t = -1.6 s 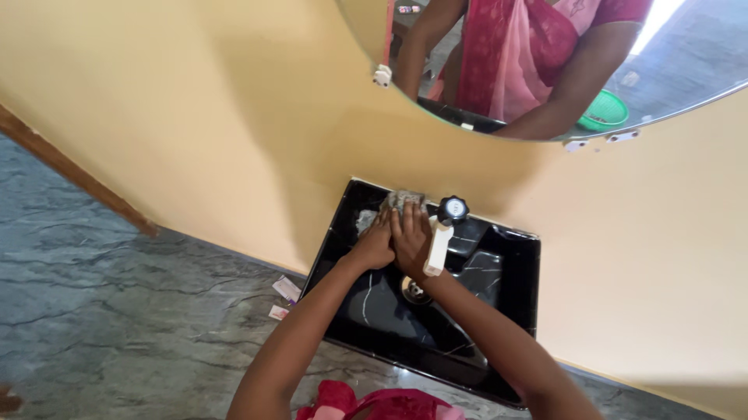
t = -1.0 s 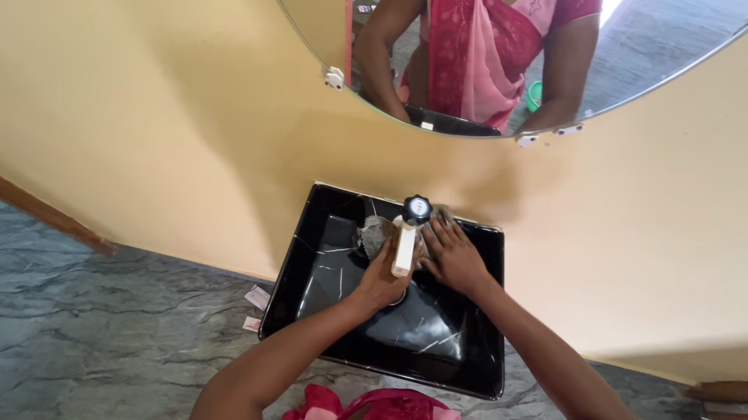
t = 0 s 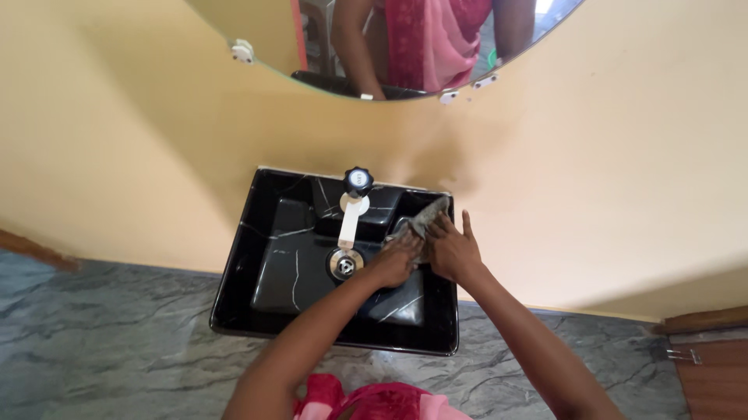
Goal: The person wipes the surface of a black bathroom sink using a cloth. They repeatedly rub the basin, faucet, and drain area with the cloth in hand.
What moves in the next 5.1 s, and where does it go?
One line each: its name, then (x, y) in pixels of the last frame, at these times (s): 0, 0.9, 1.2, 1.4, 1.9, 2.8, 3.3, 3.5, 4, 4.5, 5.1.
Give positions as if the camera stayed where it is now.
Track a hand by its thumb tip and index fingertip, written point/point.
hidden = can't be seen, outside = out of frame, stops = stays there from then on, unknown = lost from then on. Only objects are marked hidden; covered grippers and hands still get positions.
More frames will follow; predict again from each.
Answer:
grey cleaning cloth: (421, 226) (267, 325) (242, 297) (257, 265) (286, 195) (361, 283) (388, 270) (407, 292) (416, 235) (440, 280) (443, 255)
left hand: (417, 269)/(422, 239) (260, 342)/(248, 344) (224, 317)/(205, 298) (236, 276)/(228, 269) (271, 190)/(251, 172) (350, 302)/(346, 272) (381, 298)/(376, 264) (405, 319)/(401, 288) (423, 280)/(410, 252) (458, 295)/(436, 261) (446, 275)/(436, 272)
right hand: (432, 252)/(428, 232) (286, 352)/(291, 322) (239, 331)/(250, 322) (252, 311)/(249, 299) (275, 227)/(274, 216) (365, 325)/(360, 303) (394, 310)/(398, 276) (416, 323)/(421, 312) (429, 247)/(428, 238) (449, 305)/(434, 294) (463, 276)/(459, 282)

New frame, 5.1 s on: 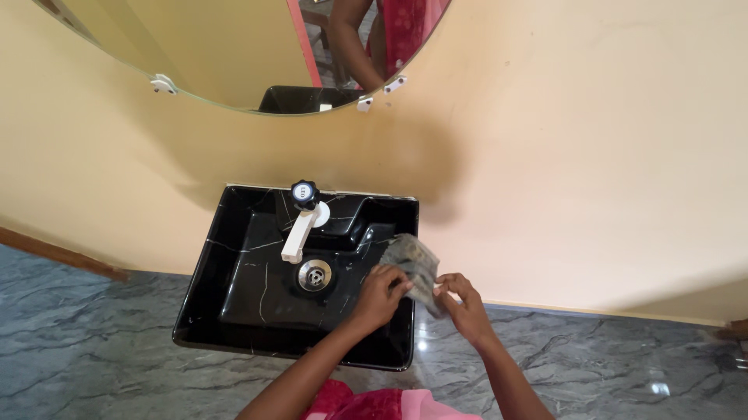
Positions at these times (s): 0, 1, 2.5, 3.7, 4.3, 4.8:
grey cleaning cloth: (414, 266) (413, 224) (220, 336) (373, 389) (231, 338) (276, 347)
left hand: (413, 286)/(405, 283) (423, 248)/(404, 215) (215, 367)/(211, 347) (363, 386)/(373, 371) (217, 350)/(192, 320) (260, 360)/(265, 339)
right hand: (437, 286)/(436, 293) (422, 241)/(404, 234) (218, 367)/(199, 348) (400, 380)/(416, 349) (259, 316)/(256, 310) (284, 362)/(296, 345)

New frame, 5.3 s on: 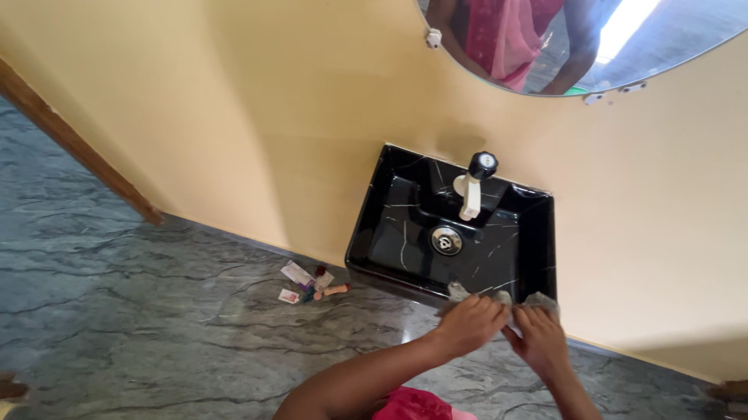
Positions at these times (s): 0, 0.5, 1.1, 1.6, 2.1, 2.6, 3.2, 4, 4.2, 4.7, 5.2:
grey cleaning cloth: (505, 301) (347, 259) (380, 231) (387, 194) (361, 251) (374, 261) (499, 315) (358, 246) (375, 264) (547, 319) (512, 268)
left hand: (493, 322)/(501, 306) (357, 285)/(332, 256) (378, 205)/(366, 184) (391, 169)/(383, 150) (365, 232)/(366, 211) (383, 261)/(352, 244) (491, 321)/(493, 287) (355, 281)/(362, 259) (385, 289)/(391, 277) (533, 336)/(544, 315) (495, 297)/(474, 251)
right hand: (501, 325)/(510, 306) (368, 283)/(369, 265) (407, 269)/(413, 265) (411, 265)/(417, 263) (414, 268)/(421, 276) (402, 293)/(404, 276) (539, 334)/(542, 317) (371, 289)/(372, 280) (402, 303)/(410, 287) (563, 343)/(573, 333) (537, 253)/(550, 260)

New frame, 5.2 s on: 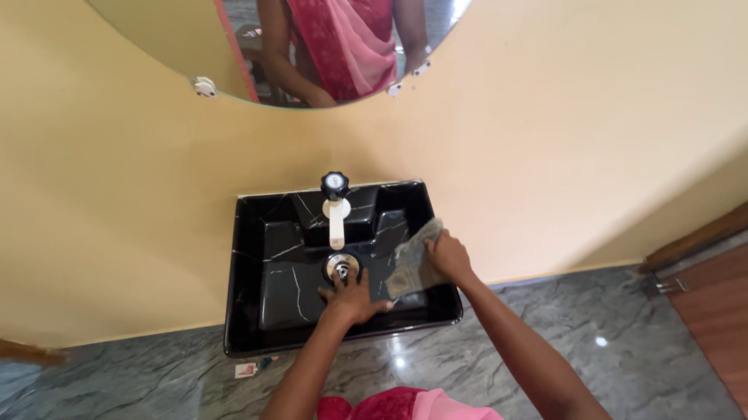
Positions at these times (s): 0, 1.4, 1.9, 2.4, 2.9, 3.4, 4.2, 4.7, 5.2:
grey cleaning cloth: (413, 264) (380, 276) (258, 273) (258, 246) (280, 308) (406, 313) (250, 333) (406, 313) (302, 334)
left hand: (395, 305)/(366, 267) (345, 299)/(353, 291) (222, 287)/(222, 279) (254, 279)/(243, 246) (251, 330)/(256, 324) (378, 327)/(393, 320) (228, 374)/(236, 335) (400, 333)/(402, 326) (291, 357)/(295, 340)
right hand: (426, 241)/(442, 241) (382, 298)/(390, 262) (265, 294)/(276, 258) (277, 261)/(275, 237) (300, 327)/(290, 311) (422, 348)/(414, 312) (256, 376)/(265, 346) (418, 341)/(422, 320) (315, 355)/(318, 344)

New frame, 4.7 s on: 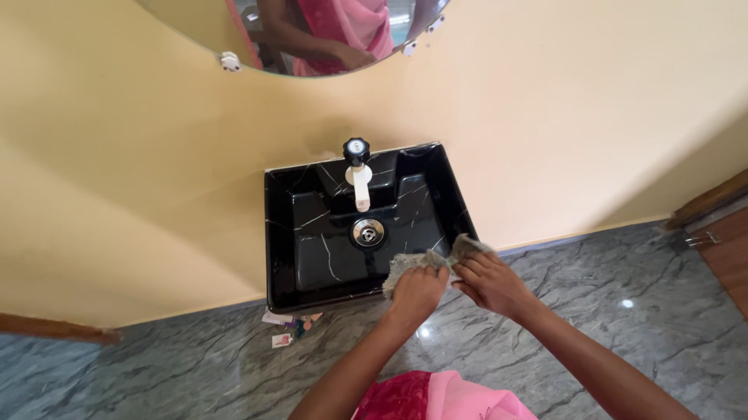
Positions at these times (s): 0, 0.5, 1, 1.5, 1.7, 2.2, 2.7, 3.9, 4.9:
grey cleaning cloth: (437, 262) (342, 288) (331, 288) (455, 259) (456, 254) (435, 168) (430, 161) (435, 295) (292, 324)
left hand: (433, 282)/(434, 275) (334, 309)/(337, 294) (336, 314)/(329, 292) (482, 313)/(465, 268) (497, 307)/(477, 259) (476, 195)/(456, 168) (467, 182)/(450, 158) (402, 324)/(410, 304) (291, 343)/(267, 340)
right hand: (452, 287)/(453, 267) (356, 306)/(357, 296) (341, 317)/(346, 292) (475, 281)/(476, 262) (490, 264)/(486, 245) (461, 177)/(443, 187) (460, 207)/(452, 219) (449, 297)/(487, 271) (305, 328)/(278, 322)

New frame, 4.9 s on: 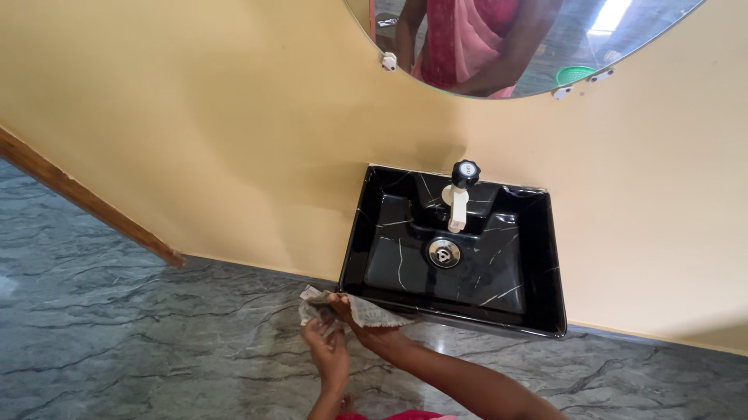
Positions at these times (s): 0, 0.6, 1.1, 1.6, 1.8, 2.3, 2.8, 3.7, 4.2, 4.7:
grey cleaning cloth: (348, 310) (484, 336) (443, 327) (342, 279) (372, 298) (377, 212) (371, 224) (376, 297) (541, 331) (420, 328)
left hand: (340, 327)/(320, 315) (462, 359)/(478, 337) (427, 355)/(424, 325) (344, 302)/(347, 288) (356, 276)/(348, 255) (376, 188)/(365, 181) (370, 211)/(372, 193) (393, 316)/(374, 302) (523, 386)/(520, 352) (409, 350)/(402, 325)
right hand: (359, 319)/(340, 304) (531, 328)/(516, 319) (451, 335)/(435, 320) (353, 309)/(336, 279) (400, 264)/(393, 244) (427, 249)/(425, 247) (426, 253)/(427, 253) (415, 320)/(396, 306) (582, 360)/(574, 340) (424, 342)/(418, 324)

